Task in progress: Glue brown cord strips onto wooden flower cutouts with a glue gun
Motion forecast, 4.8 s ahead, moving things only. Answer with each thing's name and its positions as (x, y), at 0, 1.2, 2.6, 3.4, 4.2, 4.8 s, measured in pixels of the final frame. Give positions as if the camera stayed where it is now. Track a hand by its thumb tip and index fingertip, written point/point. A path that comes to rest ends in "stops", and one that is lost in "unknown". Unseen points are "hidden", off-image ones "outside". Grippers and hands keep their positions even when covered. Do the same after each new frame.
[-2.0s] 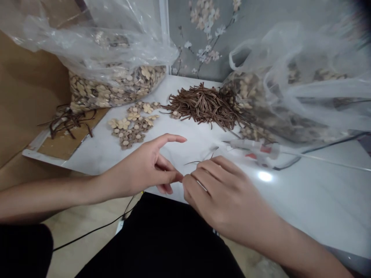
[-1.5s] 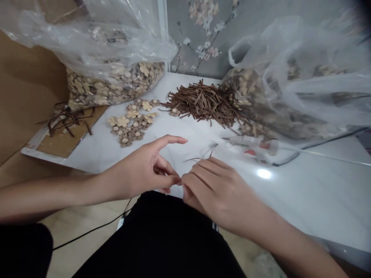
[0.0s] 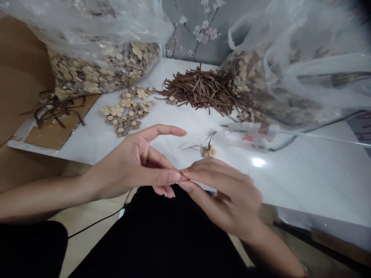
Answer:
wooden flower with brown cord attached: (209, 152) (209, 152) (205, 145) (207, 144) (208, 147) (206, 150)
left hand: (187, 174)/(184, 134) (192, 198)/(200, 176) (200, 140)/(195, 147) (198, 141)/(194, 146) (198, 144)/(195, 148) (198, 143)/(201, 134)
right hand: (184, 183)/(177, 177) (219, 166)/(216, 177) (208, 143)/(205, 145) (202, 145)/(203, 140) (201, 146)/(203, 145) (203, 149)/(206, 144)

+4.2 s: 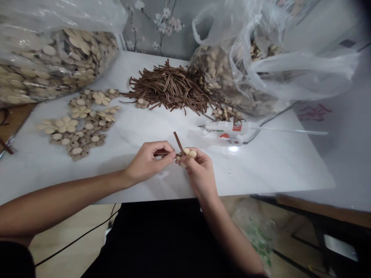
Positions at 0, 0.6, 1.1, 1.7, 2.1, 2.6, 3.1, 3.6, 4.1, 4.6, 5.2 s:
wooden flower with brown cord attached: (188, 154) (187, 159) (185, 160) (187, 161) (186, 162) (189, 163) (193, 164) (193, 164) (193, 164) (193, 164) (183, 153)
left hand: (177, 154)/(175, 159) (177, 154)/(179, 143) (179, 157)/(179, 153) (164, 141)/(174, 135) (178, 166)/(182, 161) (175, 179)/(181, 155) (171, 206)/(181, 166) (168, 208)/(173, 164) (158, 202)/(161, 167) (158, 172)/(162, 141) (178, 158)/(180, 148)
right hand: (181, 156)/(183, 154) (182, 160)/(186, 153) (184, 159)/(182, 155) (195, 173)/(184, 163) (193, 175)/(184, 165) (196, 166)/(191, 154) (182, 184)/(181, 175) (183, 191)/(177, 185) (171, 197)/(164, 192) (230, 157)/(214, 167) (179, 159)/(178, 147)

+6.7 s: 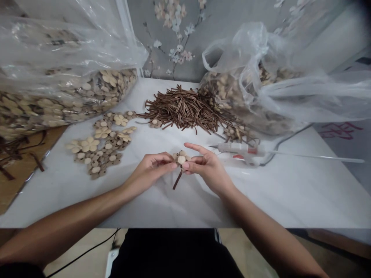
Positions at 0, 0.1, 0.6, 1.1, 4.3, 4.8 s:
wooden flower with brown cord attached: (182, 161) (182, 161) (180, 163) (228, 140) hidden hidden
left hand: (179, 164)/(177, 169) (178, 164)/(177, 168) (178, 167)/(179, 168) (177, 169)/(177, 152) (114, 149)/(114, 147) (171, 155)/(173, 147)
right hand: (183, 165)/(184, 144) (183, 164)/(184, 146) (181, 168)/(184, 145) (236, 145)/(230, 136) outside/(172, 275) (226, 184)/(225, 186)

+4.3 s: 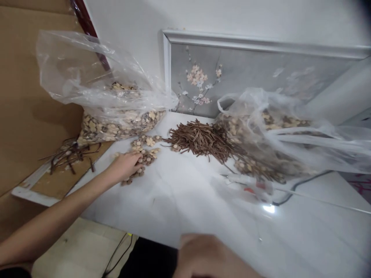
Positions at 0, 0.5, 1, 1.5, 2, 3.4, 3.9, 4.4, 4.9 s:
folded brown cord strip: hidden hidden hidden (190, 167) (203, 163) (198, 186) (198, 182) (199, 182) (220, 175)
left hand: (142, 163)/(141, 161) (185, 176)/(188, 170) (189, 134)/(188, 135) (192, 163)/(191, 165) (186, 143)/(186, 126) (202, 189)/(201, 187) (201, 186)/(198, 191) (200, 192)/(198, 193) (187, 166)/(183, 166)
right hand: outside/(181, 274) (232, 209)/(232, 214) (204, 170)/(202, 162) (197, 173)/(198, 163) (203, 170)/(202, 174) (201, 170)/(198, 171) (198, 174)/(200, 170) (200, 172)/(200, 167) (227, 164)/(231, 154)

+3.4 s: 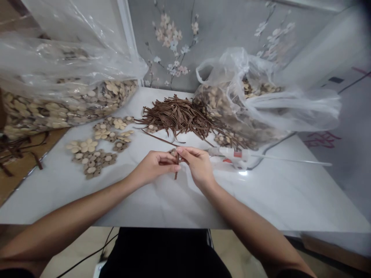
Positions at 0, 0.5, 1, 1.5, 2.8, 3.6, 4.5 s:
folded brown cord strip: (177, 165) (176, 161) (178, 160) (198, 150) (180, 159) (180, 158) (170, 168)
left hand: (181, 168)/(181, 165) (180, 164)/(178, 170) (180, 171)/(178, 172) (164, 145)/(160, 146) (182, 168)/(183, 172) (179, 168)/(180, 173) (176, 162)/(177, 167)
right hand: (179, 148)/(177, 150) (176, 152)/(178, 148) (177, 150)/(178, 145) (205, 137)/(210, 126) (182, 150)/(185, 146) (187, 146)/(189, 136) (176, 155)/(182, 139)

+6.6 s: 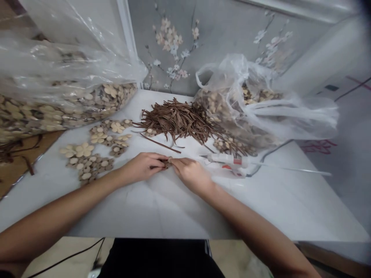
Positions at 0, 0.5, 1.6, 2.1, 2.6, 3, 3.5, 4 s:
folded brown cord strip: (162, 162) (163, 171) (161, 169) (164, 169) stops
white hot glue gun: (230, 161) (230, 161) (230, 161) (228, 159) (207, 167) stops
right hand: (175, 166)/(168, 160) (177, 160)/(172, 156) (225, 184)/(239, 189) (217, 166)/(229, 181) (203, 175)/(216, 185) stops

